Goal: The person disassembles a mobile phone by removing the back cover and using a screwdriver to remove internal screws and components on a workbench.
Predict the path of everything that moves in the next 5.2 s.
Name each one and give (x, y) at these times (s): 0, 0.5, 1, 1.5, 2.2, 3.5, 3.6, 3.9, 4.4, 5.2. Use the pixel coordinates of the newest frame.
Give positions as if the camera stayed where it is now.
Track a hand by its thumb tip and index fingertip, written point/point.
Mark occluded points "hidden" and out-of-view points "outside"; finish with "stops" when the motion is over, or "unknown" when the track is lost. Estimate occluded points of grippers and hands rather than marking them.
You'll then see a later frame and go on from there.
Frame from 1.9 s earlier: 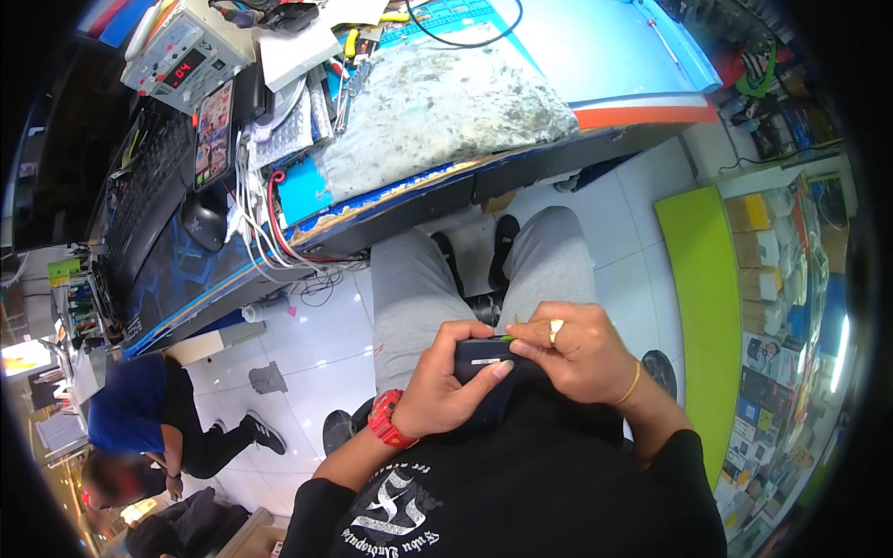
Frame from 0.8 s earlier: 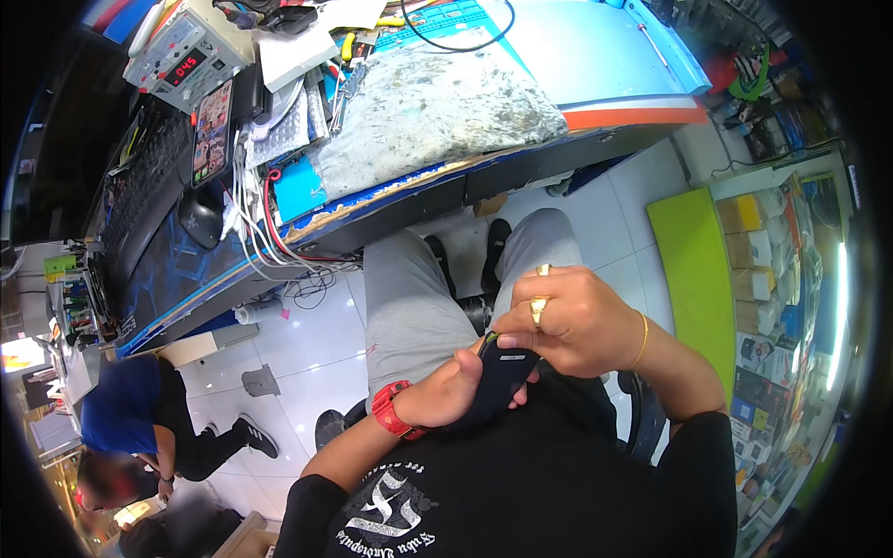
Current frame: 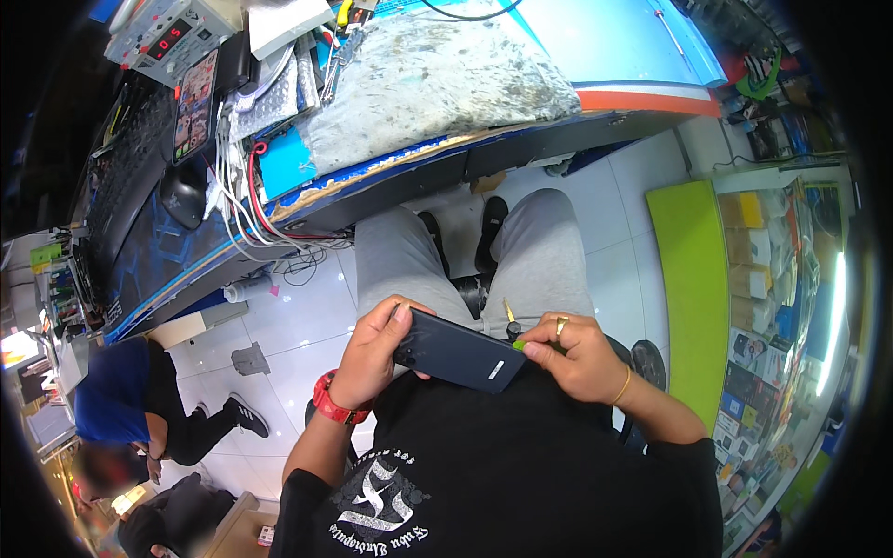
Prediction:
dark smartphone body: (458, 352) (466, 366) (464, 344) (461, 343) (458, 350) (429, 319) (429, 320) (437, 335) (407, 161) (436, 88)
phone back cover: (458, 352) (467, 366) (465, 344) (466, 347) (463, 355) (385, 373) (388, 368) (587, 53) (567, 43) (565, 38)
green plastic pry tool: (519, 345) (485, 346) (527, 343) (522, 347) (512, 353) hidden hidden hidden hidden hidden
left hand: (402, 304)/(432, 318) (454, 312)/(463, 332) (383, 287)/(473, 284) (364, 309)/(476, 297) (368, 320)/(473, 291) (345, 299)/(440, 275) (346, 295)/(441, 276) (424, 326)/(463, 289) (413, 170)/(409, 135) (420, 117)/(412, 86)
right hand: (527, 349)/(522, 348) (490, 353)/(486, 347) (492, 349)/(500, 340) (493, 354)/(500, 355) (473, 352)/(477, 337) (421, 421)/(439, 419) (425, 419)/(442, 416) (594, 105)/(609, 99) (579, 71)/(568, 63) (627, 51)/(622, 38)

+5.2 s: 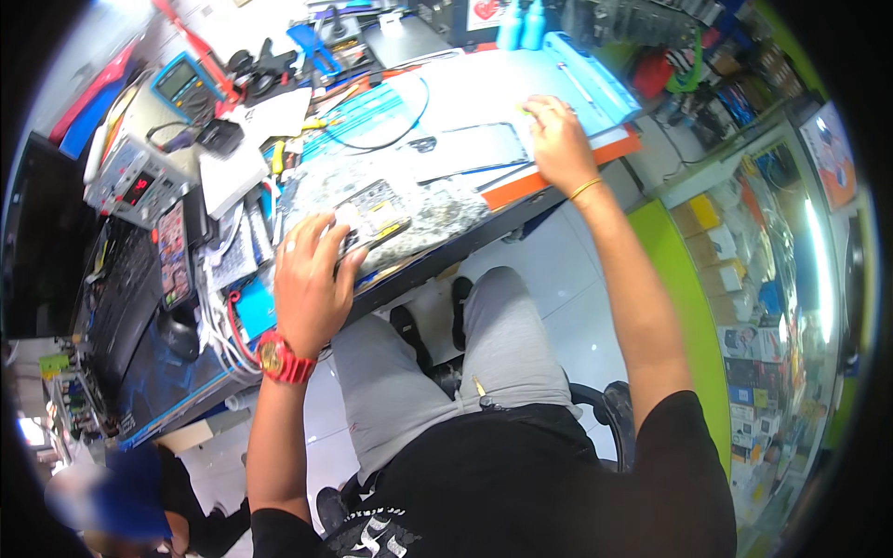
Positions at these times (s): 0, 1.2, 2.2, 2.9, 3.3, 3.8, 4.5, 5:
dark smartphone body: (363, 223) (349, 230) (331, 241) stops
silver precision screwdriver: (579, 86) (441, 160) (375, 205) (373, 204) (373, 201) (355, 191) (377, 176) (375, 193)
left hand: (355, 253)/(342, 227) (364, 258)/(348, 251) (243, 298)/(247, 231) (361, 261)/(340, 248) stops
right hand: (532, 121)/(526, 110) (446, 166)/(457, 104) (377, 211)/(379, 161) (377, 209)/(374, 177) (382, 203)/(378, 170) (347, 186)/(358, 176) (375, 184)/(374, 126) (379, 197)/(374, 141)

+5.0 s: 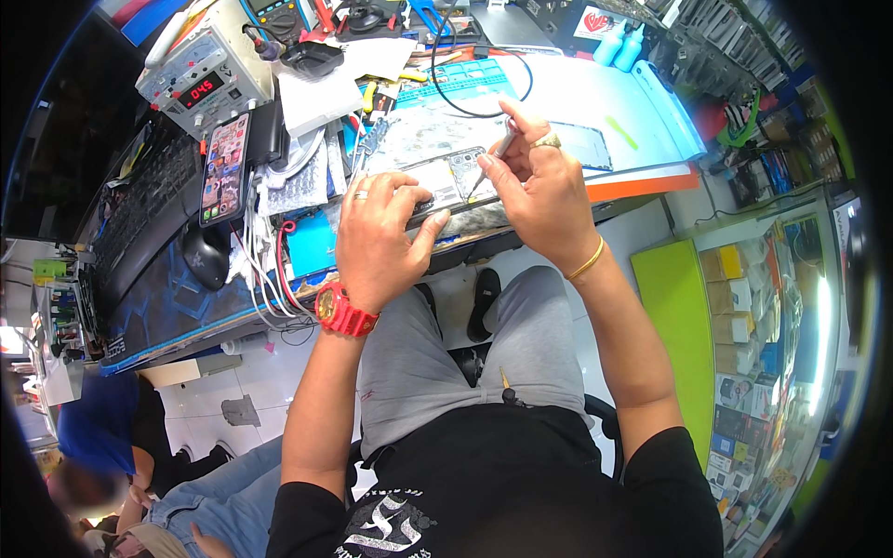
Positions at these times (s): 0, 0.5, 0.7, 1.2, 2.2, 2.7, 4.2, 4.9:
silver precision screwdriver: (497, 153) (496, 165) (489, 160) (493, 157) (492, 159) (501, 156) (494, 133) (476, 130)
left hand: (439, 216)/(422, 199) (441, 215)/(422, 199) (441, 216)/(422, 199) (441, 217)/(422, 200) (442, 216)/(423, 200) (441, 217)/(422, 200) (428, 156)/(423, 151) (426, 196)/(421, 185)
right hand: (487, 160)/(497, 106) (474, 169)/(485, 131) (476, 169)/(486, 131) (473, 170)/(489, 121) (479, 172)/(485, 116) (476, 170)/(491, 119) (481, 140)/(496, 95) (453, 137)/(470, 101)

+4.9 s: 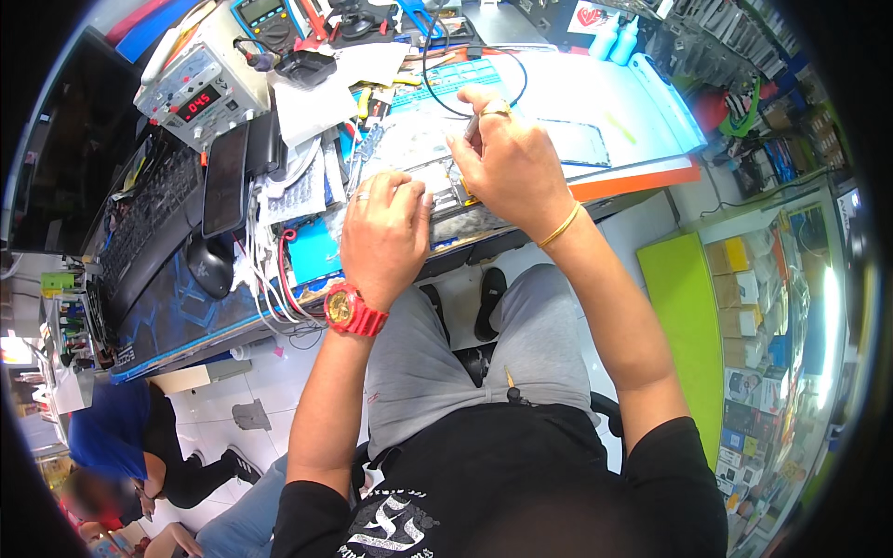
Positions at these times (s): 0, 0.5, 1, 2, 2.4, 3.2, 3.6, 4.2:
left hand: (424, 200)/(419, 189) (428, 200)/(419, 190) (428, 200)/(420, 190) (428, 200)/(420, 190) (418, 175)/(414, 169) (417, 167)/(413, 162) (404, 168)/(405, 161) (401, 161)/(406, 152)

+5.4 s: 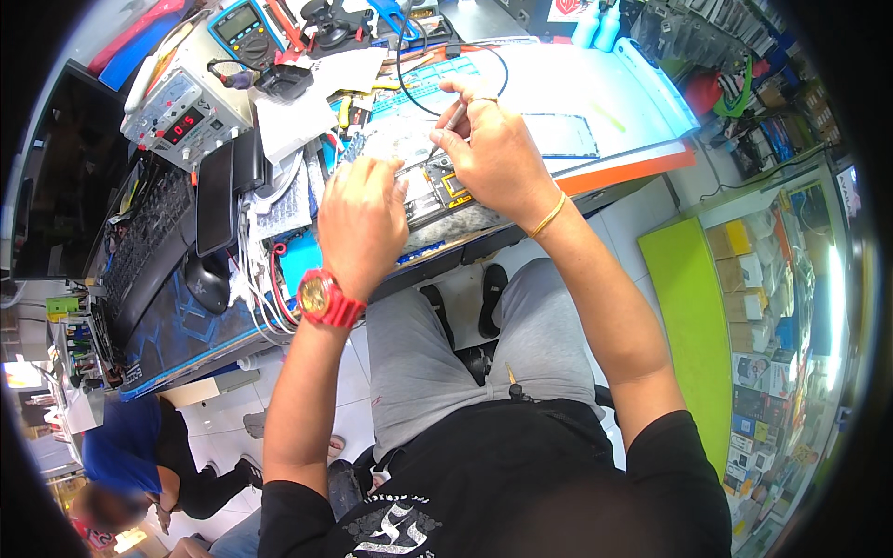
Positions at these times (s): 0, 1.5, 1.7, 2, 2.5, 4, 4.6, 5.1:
silver precision screwdriver: (452, 121) (433, 121) (434, 120) (432, 119) (441, 117) (474, 115) (476, 109) (471, 108)
left hand: (402, 183)/(399, 167) (413, 202)/(406, 189) (413, 201)/(407, 189) (414, 202)/(406, 188) (413, 180)/(402, 160) (414, 202)/(403, 188) stops
right hand: (436, 132)/(438, 93) (424, 128)/(421, 94) (424, 130)/(427, 105) (418, 132)/(425, 99) (432, 127)/(432, 89) (463, 120)/(467, 92) (456, 115)/(463, 74) (452, 117)/(459, 79)

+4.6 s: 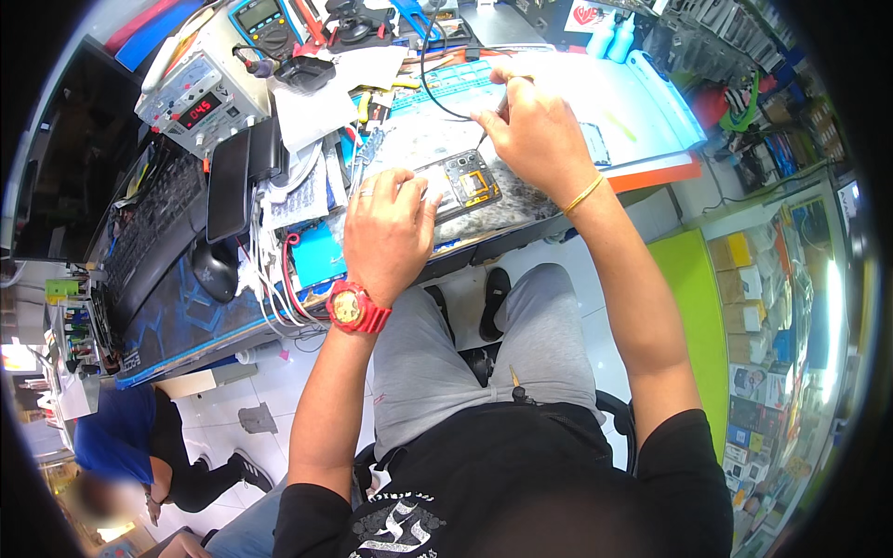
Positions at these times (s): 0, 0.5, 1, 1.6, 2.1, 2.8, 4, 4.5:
left hand: (433, 199)/(422, 184) (435, 199)/(423, 185) (435, 199)/(424, 185) (432, 190)/(421, 166) (439, 148)/(431, 143) (428, 200)/(417, 187) (430, 199)/(418, 186) (448, 160)/(444, 147)
right hand: (479, 117)/(488, 78) (476, 119)/(483, 83) (473, 118)/(481, 80) (488, 119)/(489, 82) (484, 118)/(491, 84) (478, 136)/(486, 105) (491, 135)/(496, 101) (495, 126)/(498, 89)

